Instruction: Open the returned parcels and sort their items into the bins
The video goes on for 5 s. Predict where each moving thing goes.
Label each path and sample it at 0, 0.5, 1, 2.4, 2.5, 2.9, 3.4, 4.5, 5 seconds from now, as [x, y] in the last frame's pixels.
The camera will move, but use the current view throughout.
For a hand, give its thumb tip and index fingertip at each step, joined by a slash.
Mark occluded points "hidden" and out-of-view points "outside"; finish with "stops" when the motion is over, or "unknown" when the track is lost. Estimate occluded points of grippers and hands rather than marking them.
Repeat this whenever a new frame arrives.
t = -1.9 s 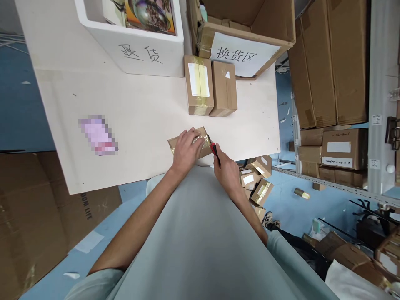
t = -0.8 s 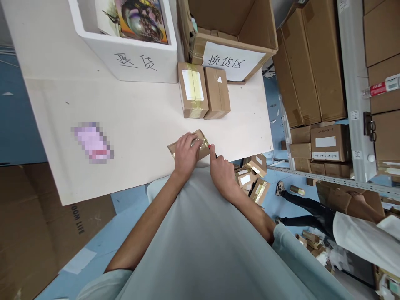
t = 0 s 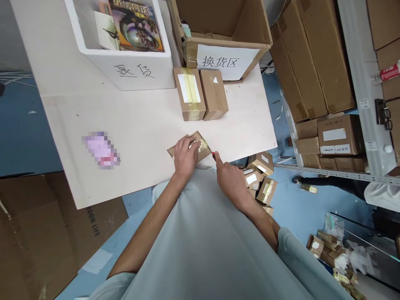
small taped cardboard parcel: [189, 149] [190, 151] [189, 150] [179, 155] [180, 153] [177, 154] [179, 153] [185, 153] [178, 158]
red and black utility knife: [215, 157] [215, 154] [212, 150] [209, 145] [206, 147] [180, 155] [175, 156] [220, 144] [212, 147]
left hand: [199, 145]/[201, 144] [200, 147]/[203, 146] [198, 146]/[202, 144] [168, 164]/[161, 154] [170, 162]/[167, 154] [170, 162]/[166, 153] [169, 162]/[165, 155] [170, 161]/[167, 155] [161, 166]/[157, 160]
right hand: [221, 168]/[216, 151] [220, 165]/[214, 146] [217, 162]/[210, 144] [208, 149]/[209, 149] [206, 150]/[205, 147] [188, 155]/[174, 152] [185, 153]/[172, 153] [222, 145]/[218, 142] [210, 149]/[209, 149]

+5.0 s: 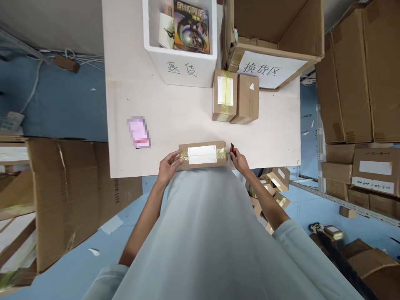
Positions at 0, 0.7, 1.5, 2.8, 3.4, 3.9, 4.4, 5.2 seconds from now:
small taped cardboard parcel: [202, 155] [208, 147] [206, 151] [209, 151] stops
red and black utility knife: [233, 151] [234, 141] [200, 164] [207, 166] [232, 152] [231, 154] [229, 155] [228, 152]
left hand: [185, 158]/[182, 151] [190, 148]/[189, 143] [199, 147]/[197, 142] [196, 144]/[195, 142] [208, 143]/[198, 127] [222, 152]/[226, 148] stops
right hand: [231, 153]/[229, 152] [231, 143]/[228, 133] [202, 168]/[203, 155] [212, 171]/[210, 157] [230, 156]/[231, 149] [231, 160]/[232, 147] stops

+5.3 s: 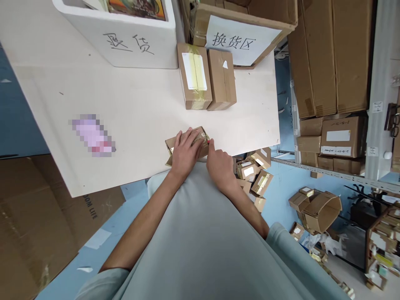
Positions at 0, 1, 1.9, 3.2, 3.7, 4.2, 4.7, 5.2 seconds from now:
small taped cardboard parcel: [188, 145] [179, 151] [187, 141] [188, 142] [181, 143] [180, 141] [176, 142] [180, 145]
red and black utility knife: [209, 146] [219, 140] [215, 132] [228, 132] [223, 139] stops
left hand: [201, 145]/[207, 142] [185, 150]/[187, 137] [161, 151]/[164, 142] [170, 152]/[166, 143] [161, 151]/[156, 152] [157, 145]/[155, 156] [157, 147]/[153, 155] [162, 154]/[157, 156]
right hand: [215, 157]/[213, 142] [219, 144]/[217, 141] [216, 136]/[214, 133] [228, 135]/[229, 129] [204, 138]/[203, 139] [198, 139]/[206, 141] [193, 138]/[204, 146] [198, 148]/[188, 138]

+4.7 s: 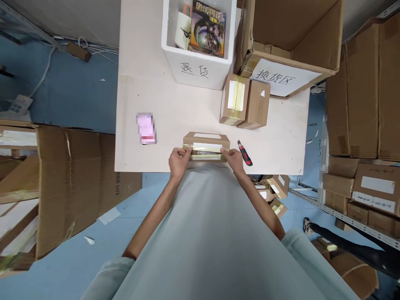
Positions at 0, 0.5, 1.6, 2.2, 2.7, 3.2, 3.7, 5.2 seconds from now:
white plastic packing sheet: hidden hidden [210, 144] [210, 144] [210, 144] [210, 144] [207, 145] [183, 98]
left hand: [190, 148]/[185, 154] [192, 155]/[187, 155] [195, 155]/[205, 144] [191, 148]/[194, 136] [193, 155]/[188, 137] [192, 156]/[191, 131] [198, 153]/[194, 135] [180, 103]/[186, 97]
right hand: [221, 148]/[227, 157] [222, 158]/[216, 146] [225, 133]/[223, 126] [227, 160]/[230, 148] [220, 159]/[224, 141] [218, 154]/[218, 130] [217, 152]/[217, 139] [193, 108]/[191, 100]

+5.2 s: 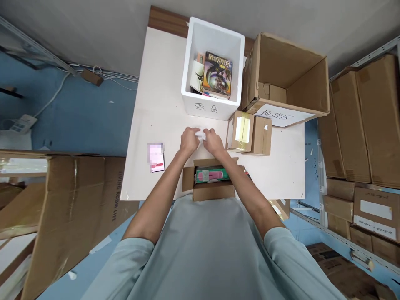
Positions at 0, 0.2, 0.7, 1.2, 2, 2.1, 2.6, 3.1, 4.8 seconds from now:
green and pink product box: [211, 175] [211, 175] [216, 174] [213, 173] [216, 162] [216, 158] [222, 156] [219, 168] [225, 169]
left hand: [194, 136]/[199, 130] [195, 143]/[198, 133] [213, 174]/[218, 171] [214, 179]/[218, 171] [218, 171]/[214, 158] [222, 165]/[215, 153] [230, 167]/[215, 153] [225, 174]/[222, 161] [229, 174]/[216, 159]
right hand: [206, 140]/[204, 132] [204, 147]/[204, 136] [223, 167]/[220, 166] [228, 181]/[224, 178] [238, 178]/[238, 167] [228, 184]/[233, 166] [228, 183]/[236, 162] [237, 190]/[227, 184] [249, 188]/[245, 173]

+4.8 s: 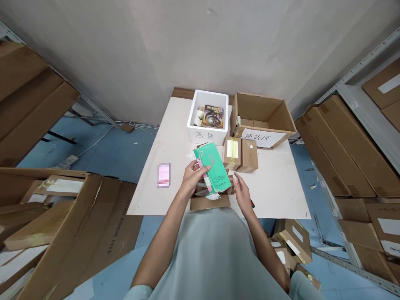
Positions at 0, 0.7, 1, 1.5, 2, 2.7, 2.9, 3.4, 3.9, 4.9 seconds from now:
white plastic packing sheet: [191, 153] [191, 153] [191, 153] [191, 153] [191, 153] [191, 153] [191, 153] [191, 153] [191, 153] [202, 165]
green and pink product box: [212, 168] [219, 169] [217, 169] [213, 168] [217, 168] [252, 118] [253, 105] [241, 119] stops
left hand: [212, 166]/[205, 161] [211, 167]/[205, 163] [208, 165]/[210, 161] [212, 167]/[205, 159] [216, 167]/[206, 158] [253, 130]/[248, 120] [255, 114]/[253, 107] [231, 123]/[229, 119] [169, 168]/[166, 164] [204, 175]/[205, 159]
right hand: [230, 180]/[230, 173] [221, 185]/[224, 171] [227, 181]/[222, 180] [229, 181]/[223, 175] [225, 184]/[223, 172] [255, 127]/[251, 123] [253, 112]/[250, 110] [246, 123]/[243, 120] [222, 164]/[221, 165] [209, 176]/[205, 159]

